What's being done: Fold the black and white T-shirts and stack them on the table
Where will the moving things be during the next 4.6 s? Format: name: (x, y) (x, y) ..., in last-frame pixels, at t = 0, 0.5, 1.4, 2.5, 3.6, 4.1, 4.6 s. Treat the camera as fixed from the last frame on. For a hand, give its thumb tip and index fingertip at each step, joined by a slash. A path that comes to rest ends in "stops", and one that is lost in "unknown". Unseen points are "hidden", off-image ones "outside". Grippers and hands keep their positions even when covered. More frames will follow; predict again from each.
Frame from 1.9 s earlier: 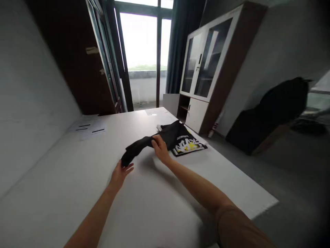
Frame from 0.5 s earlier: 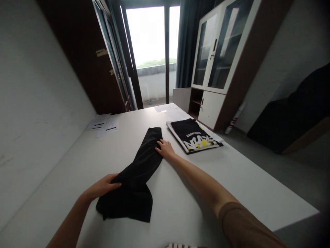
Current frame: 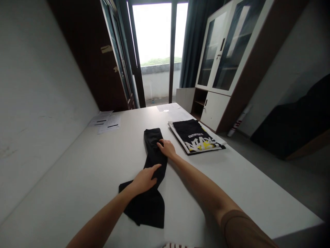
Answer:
plain black T-shirt: (152, 172) (156, 183) (146, 189) hidden (65, 158) stops
black T-shirt with yellow and white print: (196, 136) (196, 136) (196, 136) (199, 134) (99, 162) (78, 164) (72, 163)
left hand: (155, 179)/(161, 165) (167, 202)/(173, 183) (162, 167)/(159, 155) unknown
right hand: (157, 143)/(159, 141) (160, 143)/(159, 142) (164, 143)/(161, 142) (180, 127)/(180, 126) (175, 136)/(172, 137) (180, 130)/(185, 128) (177, 122)/(176, 123)

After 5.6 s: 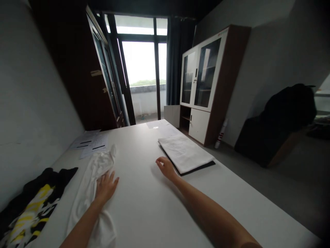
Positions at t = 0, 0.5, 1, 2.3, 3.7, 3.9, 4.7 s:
white T-shirt: (94, 193) (30, 222) (25, 218) outside stops
white T-shirt: (186, 152) (189, 152) (173, 154) (126, 213) (63, 222) (63, 214) outside
black T-shirt with pink lettering: (202, 167) (202, 167) (202, 167) (202, 167) (190, 155) (190, 155) (91, 232)
left hand: (116, 180)/(113, 174) (57, 220)/(56, 216) (79, 188)/(80, 184) (93, 238)/(98, 230) (116, 228)/(122, 206) (121, 218)/(124, 213) (40, 246)/(45, 245)
right hand: (158, 162)/(157, 164) (168, 152)/(169, 149) (147, 155)/(146, 158) (144, 186)/(141, 182) (167, 152)/(169, 149) (171, 151)/(170, 151) (112, 245)/(111, 245)

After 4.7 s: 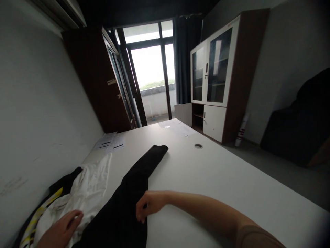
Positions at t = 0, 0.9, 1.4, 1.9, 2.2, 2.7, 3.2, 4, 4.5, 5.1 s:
black T-shirt with pink lettering: (126, 200) (114, 198) (90, 194) (83, 199) (75, 206) stops
left hand: (87, 216)/(89, 217) (135, 172)/(130, 168) (121, 204)/(117, 209) (106, 219)/(101, 229) (140, 191)/(143, 186) (147, 183)/(145, 171) (150, 188)/(149, 173) (152, 189)/(151, 174) (153, 191)/(151, 177) (153, 192)/(151, 177)
right hand: (140, 220)/(139, 220) (170, 156)/(169, 158) (162, 165)/(161, 168) (162, 173)/(162, 176) (165, 169)/(165, 173) (161, 182)/(156, 173) (160, 188)/(154, 172) stops

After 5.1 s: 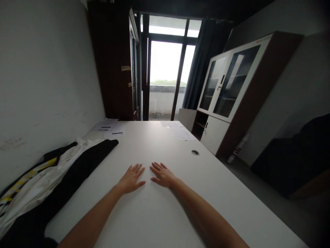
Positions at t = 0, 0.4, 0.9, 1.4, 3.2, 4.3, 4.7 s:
black T-shirt with pink lettering: (73, 178) (73, 178) (73, 178) (69, 187) (144, 185) (151, 185) (151, 178)
left hand: (145, 182)/(146, 168) (144, 181)/(146, 168) (143, 180)/(145, 169) (103, 161)/(101, 156) (123, 161)/(125, 152) (129, 168)/(130, 166) (116, 172)/(116, 172)
right hand: (152, 180)/(150, 166) (153, 179)/(150, 167) (153, 178)/(150, 168) (154, 176)/(151, 168) (144, 201)/(144, 201) (153, 156)/(153, 158) (170, 157)/(170, 158)

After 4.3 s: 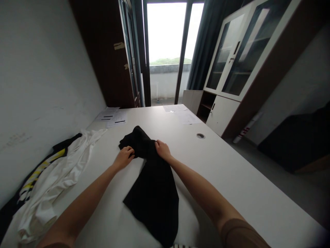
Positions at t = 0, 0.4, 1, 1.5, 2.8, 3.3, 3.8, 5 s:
black T-shirt with pink lettering: (152, 176) (153, 171) (152, 172) (156, 172) (163, 177) (156, 173) (163, 172) (156, 168)
left hand: (134, 156)/(134, 154) (121, 160)/(121, 160) (127, 157)/(129, 153) (117, 152)/(120, 148) (153, 162)/(155, 161) (147, 177)/(145, 172) (138, 145)/(140, 146) (131, 138)/(126, 134)
right hand: (157, 143)/(156, 145) (174, 143)/(174, 144) (157, 163)/(155, 158) (176, 178)/(174, 177) (161, 149)/(159, 148) (149, 140)/(149, 141) unknown

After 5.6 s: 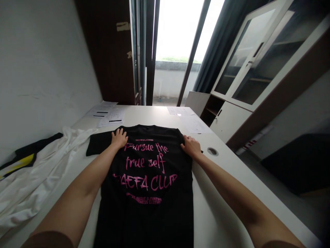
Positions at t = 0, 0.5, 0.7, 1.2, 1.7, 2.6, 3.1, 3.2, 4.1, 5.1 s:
black T-shirt with pink lettering: (147, 179) (147, 181) (148, 185) (152, 189) (153, 187) (148, 190) stops
left hand: (130, 137)/(128, 133) (181, 220)/(178, 212) (196, 221)/(189, 217) outside (104, 233)/(106, 212) (68, 242)/(76, 238) outside outside outside outside
right hand: (182, 143)/(184, 137) (197, 134)/(198, 134) (196, 138)/(203, 138) (198, 146)/(200, 147) (204, 139)/(206, 139) (198, 149)/(201, 146) (202, 150)/(204, 147) (203, 149)/(204, 146) (202, 146)/(206, 140) (200, 141)/(196, 137)

